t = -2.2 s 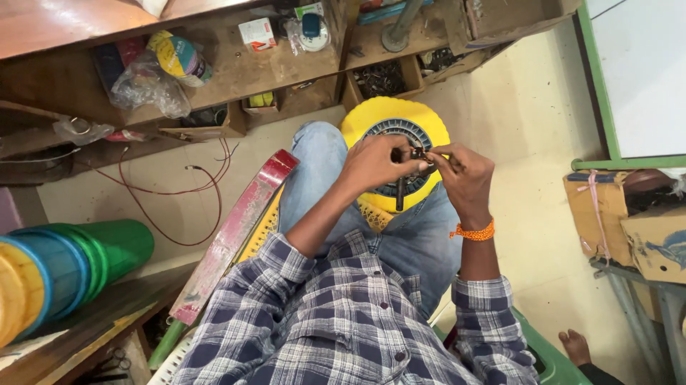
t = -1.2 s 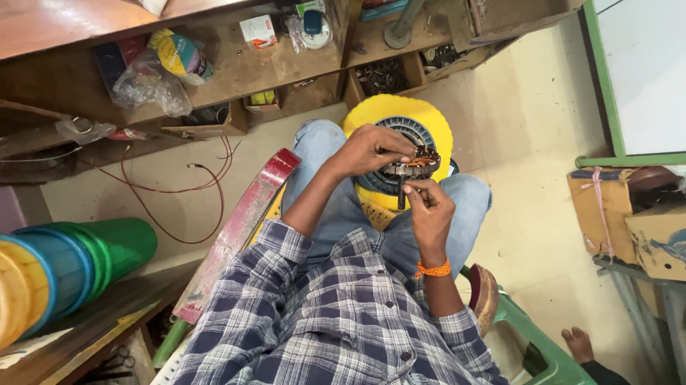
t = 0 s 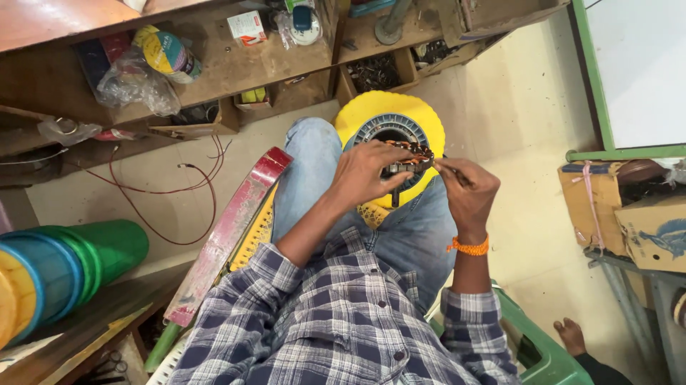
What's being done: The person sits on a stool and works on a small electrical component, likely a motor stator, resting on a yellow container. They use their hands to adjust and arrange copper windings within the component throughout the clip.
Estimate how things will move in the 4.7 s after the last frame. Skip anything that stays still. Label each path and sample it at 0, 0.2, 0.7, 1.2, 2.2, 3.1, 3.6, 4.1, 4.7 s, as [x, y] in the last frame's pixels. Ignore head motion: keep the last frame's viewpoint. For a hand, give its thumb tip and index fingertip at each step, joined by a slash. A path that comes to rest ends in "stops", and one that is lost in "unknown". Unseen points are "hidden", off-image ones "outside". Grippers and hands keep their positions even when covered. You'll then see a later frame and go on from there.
left hand: [410, 176]/[410, 155] [411, 175]/[406, 153] [409, 152]/[412, 145] [393, 157]/[401, 152] [394, 181]/[399, 152] [359, 178]/[360, 163] [395, 181]/[397, 153] [389, 174]/[389, 151] [394, 181]/[394, 155]
right hand: [439, 165]/[441, 159] [426, 151]/[428, 145] [411, 146]/[417, 143] [395, 187]/[396, 189] [546, 294]/[550, 303] [442, 184]/[439, 174] [402, 182]/[406, 173] [417, 185]/[416, 184] [409, 148]/[410, 146]

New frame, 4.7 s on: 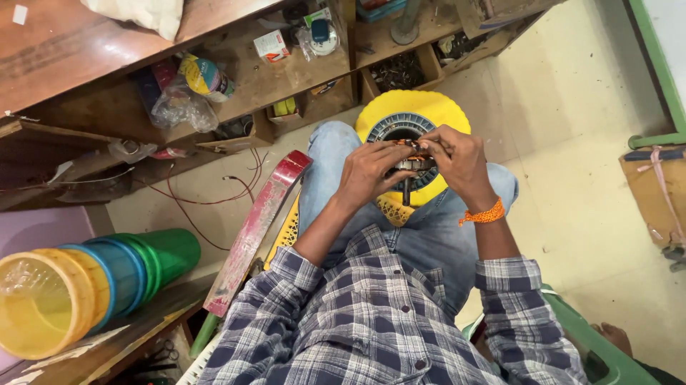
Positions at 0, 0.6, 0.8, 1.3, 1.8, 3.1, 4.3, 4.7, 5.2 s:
left hand: [413, 175]/[410, 149] [408, 151]/[415, 145] [399, 152]/[409, 145] [415, 179]/[415, 150] [417, 173]/[414, 148] [408, 171]/[415, 150] [407, 156]/[414, 149] [401, 167]/[408, 149] [418, 173]/[415, 150]
right hand: [425, 140]/[426, 138] [417, 151]/[426, 150] [409, 174]/[412, 172] [437, 187]/[437, 187] [427, 150]/[431, 148] [446, 183]/[446, 179] [405, 183]/[407, 181] [442, 187]/[442, 184] [435, 147]/[438, 140]

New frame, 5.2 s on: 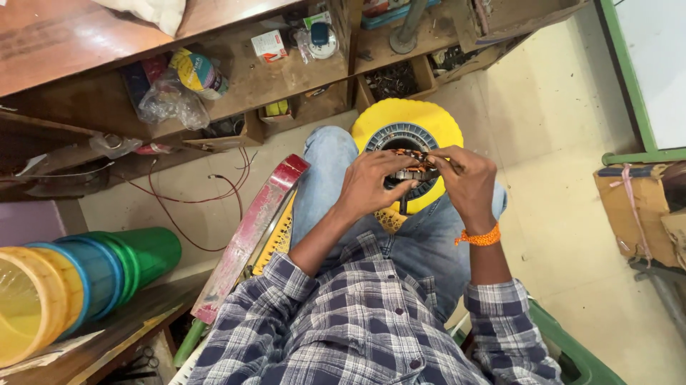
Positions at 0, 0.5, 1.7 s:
left hand: [415, 182]/[413, 160] [413, 160]/[417, 153] [415, 185]/[412, 162]

